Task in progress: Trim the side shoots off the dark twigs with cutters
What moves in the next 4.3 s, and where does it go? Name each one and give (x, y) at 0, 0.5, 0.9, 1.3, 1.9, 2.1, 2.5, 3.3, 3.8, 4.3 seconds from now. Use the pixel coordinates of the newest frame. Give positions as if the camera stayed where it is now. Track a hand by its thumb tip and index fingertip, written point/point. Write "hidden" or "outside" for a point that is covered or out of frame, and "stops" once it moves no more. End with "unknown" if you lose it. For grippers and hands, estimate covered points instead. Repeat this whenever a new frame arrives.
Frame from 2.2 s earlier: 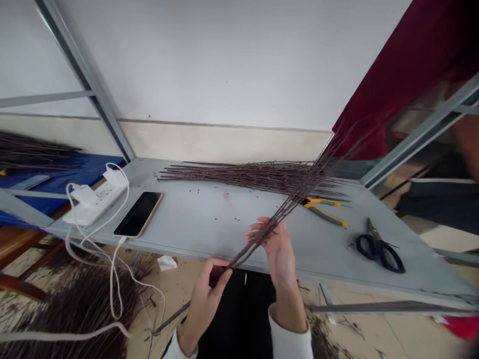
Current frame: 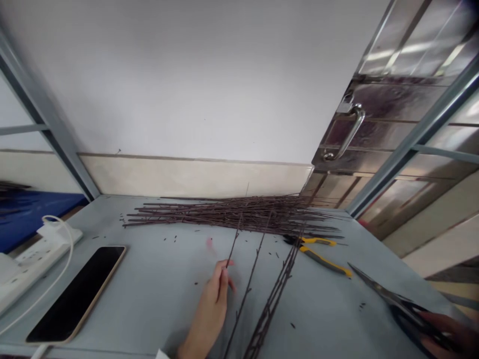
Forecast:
bunch of dark budded twigs: (253, 304) (265, 287) (264, 290) (266, 294) (266, 297) (266, 297) (266, 300) (266, 303) (276, 339) outside
black-handled scissors: hidden hidden hidden (342, 279) (340, 288) (344, 293) (337, 286) (329, 276) (346, 294) (401, 353)
left hand: (227, 269)/(233, 265) (233, 283)/(242, 282) (236, 286)/(245, 284) (238, 290)/(247, 288) (238, 290)/(246, 290) (238, 290)/(246, 290) (241, 294)/(249, 292) (243, 291)/(251, 293) (270, 295)/(283, 297) (263, 324)/(286, 301)

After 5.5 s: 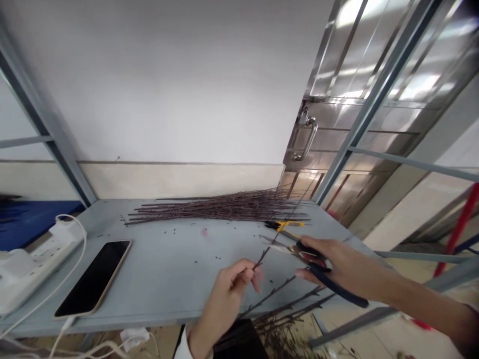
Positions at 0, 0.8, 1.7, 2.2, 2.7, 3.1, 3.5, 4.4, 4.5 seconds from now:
bunch of dark budded twigs: (259, 302) (249, 302) (247, 301) (242, 288) stops
black-handled scissors: (313, 264) (290, 252) (305, 257) (344, 251) (315, 249) stops
yellow-handled cutters: (286, 228) (286, 228) (286, 228) (286, 228) (286, 228) (280, 237) (275, 243) (266, 233) (266, 233)
left hand: (255, 265)/(262, 283) (249, 263)/(256, 272) (229, 257)/(239, 258) (226, 245)/(233, 253) (230, 246)/(234, 255) (230, 247)/(235, 257) stops
right hand: (294, 267)/(308, 263) (286, 258)/(303, 254) (302, 265)/(317, 258) (345, 252)/(358, 262) (291, 234)/(286, 226) (289, 249)/(278, 242) (285, 253)/(276, 236) (272, 239)/(264, 236) (272, 241)/(264, 238)

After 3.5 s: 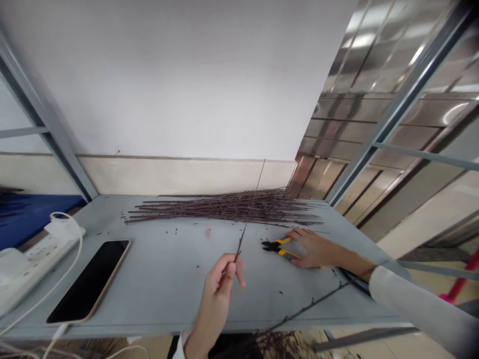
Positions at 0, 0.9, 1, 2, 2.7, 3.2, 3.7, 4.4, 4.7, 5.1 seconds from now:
bunch of dark budded twigs: (249, 302) (249, 305) (250, 306) (257, 310) (250, 307) (256, 304) (257, 307) (260, 312) (259, 317) (261, 319)
yellow-handled cutters: (284, 248) (277, 240) (277, 241) (270, 239) (260, 262) (270, 247) (272, 247) (279, 258) (281, 253) (281, 271)
left hand: (237, 260)/(243, 270) (236, 258)/(244, 269) (236, 259)/(244, 270) (250, 267)/(257, 277) (229, 253)/(236, 264) (246, 261)/(248, 277) (241, 259)/(242, 277) (246, 277)/(245, 285) (248, 274)/(243, 279) (248, 266)/(240, 280)
right hand: (296, 261)/(285, 240) (284, 248)/(274, 243) (285, 250)/(275, 246) (273, 240)/(273, 233) (267, 278)/(264, 276) (272, 256)/(266, 247) (275, 255)/(272, 248) (283, 270)/(275, 260) (287, 247)/(282, 244) (283, 281)/(282, 275)

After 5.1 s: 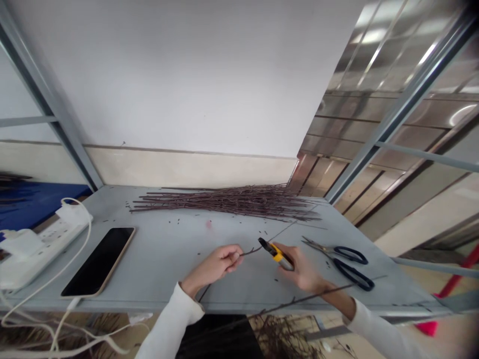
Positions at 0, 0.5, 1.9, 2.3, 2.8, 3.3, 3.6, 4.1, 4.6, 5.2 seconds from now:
bunch of dark budded twigs: (256, 299) (258, 301) (256, 304) (259, 308) (259, 310) (261, 313) (259, 310) (261, 310) (264, 310) (265, 309)
yellow-handled cutters: (277, 254) (276, 249) (269, 258) (276, 250) (280, 248) (272, 267) (276, 245) (279, 238) (274, 255) (281, 238)
left hand: (246, 252)/(239, 265) (248, 266)/(242, 270) (240, 258)/(230, 263) (241, 287)/(232, 277) (234, 281)/(228, 271) (239, 278)/(227, 270) (239, 256)/(237, 271) (238, 252)/(246, 262) (244, 250)/(251, 263) (240, 248)/(243, 261)
right hand: (278, 268)/(278, 263) (277, 263)/(272, 254) (278, 283)/(273, 275) (280, 249)/(275, 239) (288, 257)/(285, 253) (287, 295)/(280, 289) (282, 263)/(279, 256) (285, 254)/(287, 249) (293, 289)/(281, 280) (287, 245)/(281, 236)

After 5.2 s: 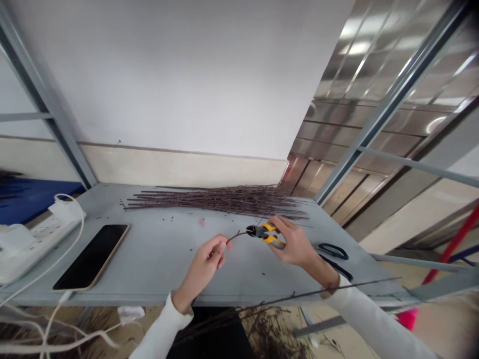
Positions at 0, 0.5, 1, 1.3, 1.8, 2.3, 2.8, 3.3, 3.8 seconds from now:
bunch of dark budded twigs: (249, 296) (250, 294) (254, 296) (254, 300) (252, 302) (253, 303) (253, 308) (249, 308) (249, 304)
yellow-handled cutters: (268, 233) (261, 230) (260, 237) (264, 233) (267, 241) (264, 253) (267, 233) (259, 241) (259, 234)
left hand: (229, 242)/(232, 254) (232, 242)/(236, 252) (244, 253)/(237, 263) (239, 264)/(231, 268) (235, 247)/(230, 258) (240, 248)/(235, 263) (239, 246)/(242, 254) (232, 241)/(232, 252) (234, 245)/(230, 259)
right hand: (273, 240)/(268, 231) (261, 242)/(263, 237) (259, 253)/(259, 247) (272, 237)/(268, 231) (271, 253)/(269, 248) (269, 273)/(265, 268) (272, 244)/(273, 237) (263, 260)/(262, 255) (268, 245)/(265, 236)

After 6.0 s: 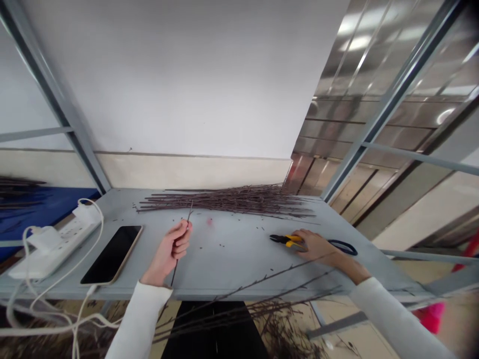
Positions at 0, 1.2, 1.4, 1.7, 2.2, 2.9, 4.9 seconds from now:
bunch of dark budded twigs: (236, 302) (264, 320) (278, 317) (275, 294) (241, 266) (241, 257) (255, 242)
black-handled scissors: (337, 248) (337, 248) (337, 248) (337, 248) (337, 248) (331, 248) (317, 192)
left hand: (191, 223)/(189, 231) (230, 237)/(229, 245) (248, 238)/(247, 250) (269, 244)/(265, 224) (251, 233)/(249, 227) (241, 235)/(241, 226) (240, 241)/(242, 235)
right hand: (297, 250)/(292, 239) (269, 329)/(258, 319) (280, 318)/(267, 317) (296, 276)/(285, 278) (249, 253)/(243, 257) (331, 250)/(331, 243) (304, 193)/(313, 187)

